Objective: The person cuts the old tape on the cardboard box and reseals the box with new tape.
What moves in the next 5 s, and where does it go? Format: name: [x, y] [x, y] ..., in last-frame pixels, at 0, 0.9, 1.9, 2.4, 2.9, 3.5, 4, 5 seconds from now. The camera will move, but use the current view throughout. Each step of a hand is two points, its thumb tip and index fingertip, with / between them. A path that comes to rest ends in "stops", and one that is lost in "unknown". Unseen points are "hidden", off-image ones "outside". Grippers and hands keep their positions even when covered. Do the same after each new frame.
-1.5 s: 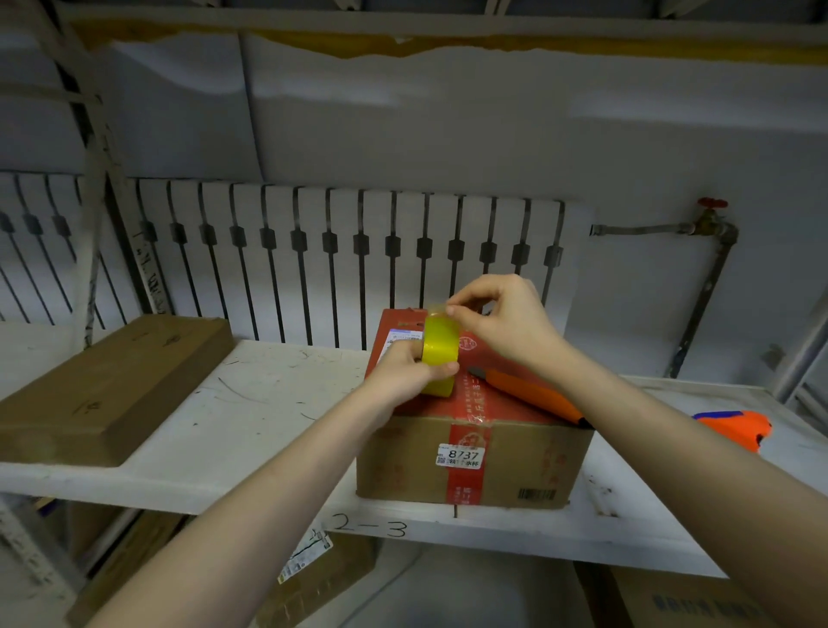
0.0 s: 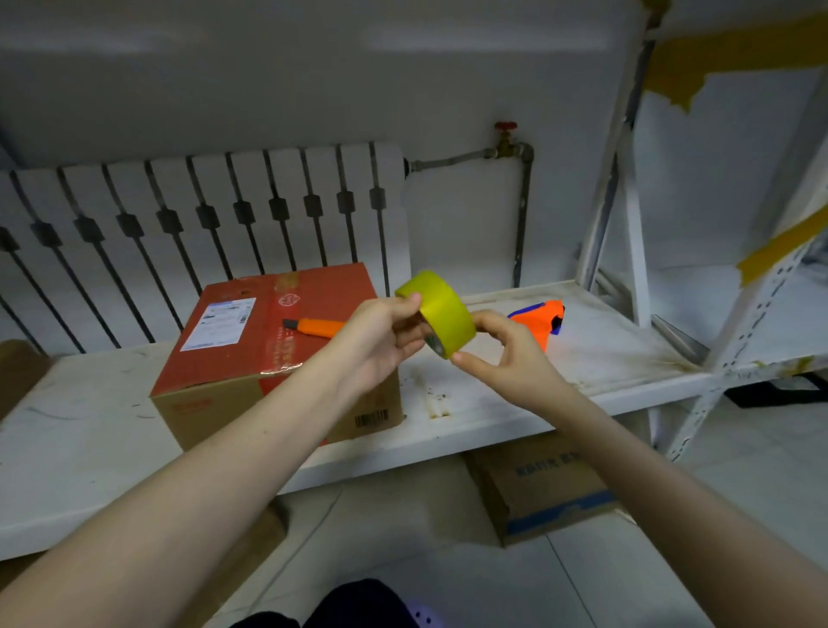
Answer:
yellow tape roll: [436, 313] [468, 343] [469, 355] stops
orange utility knife: [329, 329] [352, 330] [302, 306] [247, 316] [221, 329] [222, 325] [252, 336] [429, 359]
left hand: [423, 300]/[428, 303] [338, 314]/[348, 314] [265, 283]/[303, 308] [221, 267]/[280, 273] [194, 277]/[254, 282] [202, 272]/[254, 275] [230, 286]/[279, 291] [312, 359]/[302, 332]
right hand: [450, 352]/[448, 328] [443, 360]/[458, 364] [328, 283]/[304, 314] [252, 292]/[244, 337] [227, 336]/[207, 351] [240, 323]/[228, 365] [269, 343]/[251, 370] [423, 366]/[445, 372]

